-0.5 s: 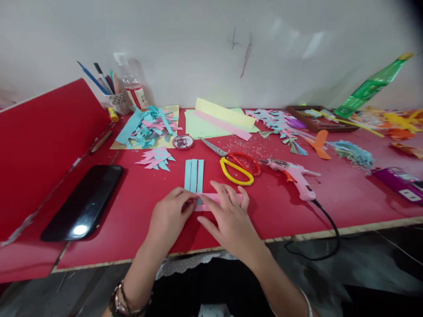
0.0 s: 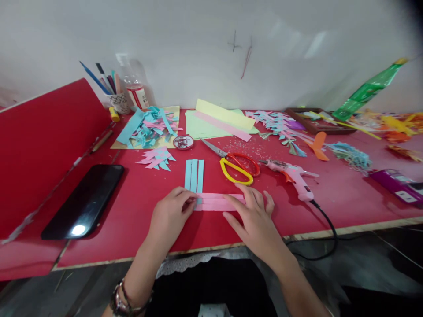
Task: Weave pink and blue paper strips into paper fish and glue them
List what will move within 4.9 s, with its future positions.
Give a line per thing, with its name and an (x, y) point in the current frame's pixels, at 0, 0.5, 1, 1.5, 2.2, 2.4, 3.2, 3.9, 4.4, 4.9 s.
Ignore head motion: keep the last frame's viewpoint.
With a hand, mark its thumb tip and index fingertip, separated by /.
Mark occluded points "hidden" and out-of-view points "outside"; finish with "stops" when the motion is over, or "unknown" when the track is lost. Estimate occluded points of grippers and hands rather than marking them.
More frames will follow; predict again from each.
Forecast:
woven pink and blue paper strips: (201, 199) (200, 199) (200, 198) (202, 198) (174, 197) (177, 196) (177, 193) stops
left hand: (193, 202)/(198, 200) (193, 202)/(198, 200) (193, 204)/(183, 194) (192, 200)/(190, 194) (160, 194)/(165, 186) (175, 188)/(176, 179) (197, 174)/(203, 165) (197, 169)/(204, 161) (200, 169)/(199, 166) (196, 163)/(193, 163)
right hand: (228, 211)/(224, 197) (246, 210)/(246, 200) (250, 209)/(250, 197) (255, 207)/(262, 190) (260, 207)/(264, 190) (288, 190)/(300, 176) (291, 184)/(296, 175) (295, 186)/(295, 177) (296, 185)/(295, 177) (300, 186)/(299, 178)

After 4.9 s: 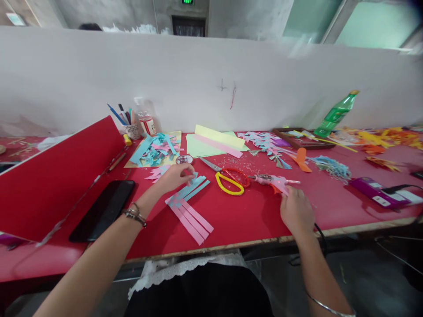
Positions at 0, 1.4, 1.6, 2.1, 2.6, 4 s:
pink hot glue gun: (279, 183) (205, 179) (204, 180) (206, 178) (211, 176) (226, 167)
left hand: (196, 176)/(193, 177) (169, 211)/(169, 210) stops
right hand: (285, 194)/(285, 188) (208, 194)/(211, 179) (208, 194)/(210, 180) (212, 189)/(212, 179) (220, 186)/(218, 175) (234, 177)/(234, 168)

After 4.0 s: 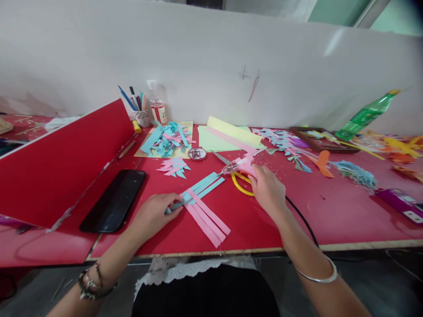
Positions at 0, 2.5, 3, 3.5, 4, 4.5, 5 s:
pink hot glue gun: (246, 165) (304, 177) stops
left hand: (181, 207)/(181, 204) (164, 244)/(162, 244) (164, 244)/(164, 239) unknown
right hand: (253, 176)/(252, 166) (211, 182)/(203, 186) (213, 178)/(207, 180) (213, 177)/(208, 180) (207, 186)/(206, 184) (211, 181)/(215, 182) (217, 177)/(219, 177)

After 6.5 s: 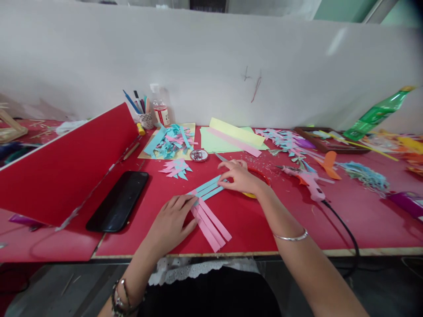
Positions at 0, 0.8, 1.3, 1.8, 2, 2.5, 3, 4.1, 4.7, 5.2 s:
woven pink and blue paper strips: (199, 199) (199, 198) (199, 199) (193, 199) (189, 186) (208, 201) (208, 207) stops
left hand: (196, 218)/(198, 199) (195, 217)/(197, 199) (195, 201)/(190, 188) (195, 197)/(187, 198) (188, 183)/(179, 186) (201, 205)/(201, 206) (207, 223)/(205, 216) (206, 222)/(205, 216) (212, 227)/(205, 215) (200, 208)/(197, 218)
right hand: (218, 184)/(218, 186) (225, 176)/(225, 181) (229, 165)/(226, 169) (232, 161)/(229, 167) (233, 160)/(231, 166) (245, 155)/(239, 152) (231, 178)/(223, 179) (227, 219)/(226, 216) (224, 213)/(225, 214) (255, 188)/(253, 182)

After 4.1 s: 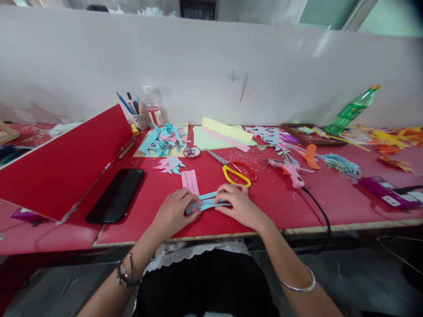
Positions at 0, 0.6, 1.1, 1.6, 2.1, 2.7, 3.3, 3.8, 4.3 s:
pink hot glue gun: (291, 170) (291, 170) (291, 170) (292, 169) (244, 184) (234, 189) (237, 189) (244, 188) (253, 188)
left hand: (198, 210)/(197, 206) (203, 214)/(197, 204) (192, 198)/(190, 208) (189, 198)/(189, 210) (186, 195)/(192, 205) stops
right hand: (217, 207)/(216, 204) (214, 201)/(214, 202) (240, 177)/(240, 173) (292, 171)/(292, 171) (241, 203)/(249, 185) (237, 205)/(240, 191) (242, 204)/(243, 191) (251, 202)/(251, 190) (261, 201)/(259, 189)

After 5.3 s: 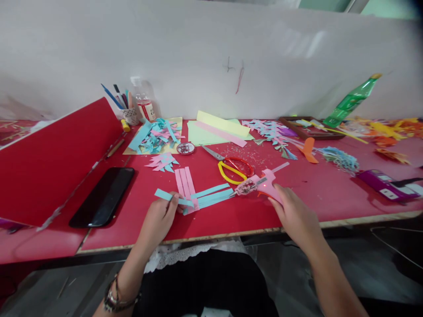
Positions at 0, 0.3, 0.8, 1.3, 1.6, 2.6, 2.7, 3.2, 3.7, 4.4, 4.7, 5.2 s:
pink hot glue gun: (266, 183) (271, 183) (298, 172) (296, 179) stops
left hand: (179, 194)/(186, 203) (180, 194)/(186, 202) (179, 195)/(185, 200) (188, 205)/(186, 207) (190, 209)/(189, 205) (191, 210)/(190, 207) (191, 210)/(190, 207) (197, 209)/(190, 204) (198, 205)/(191, 204) (191, 202)/(189, 205) (186, 203)/(189, 206) (193, 215)/(191, 199)
right hand: (273, 198)/(271, 184) (276, 198)/(276, 185) (290, 185)/(304, 177) (234, 183)/(222, 182) (230, 179)/(221, 182) (229, 190)/(218, 194) (229, 190)/(218, 194) (220, 202)/(221, 197) (220, 198)/(221, 196) (208, 219)/(201, 209) (227, 205)/(223, 201) (204, 213)/(197, 196)

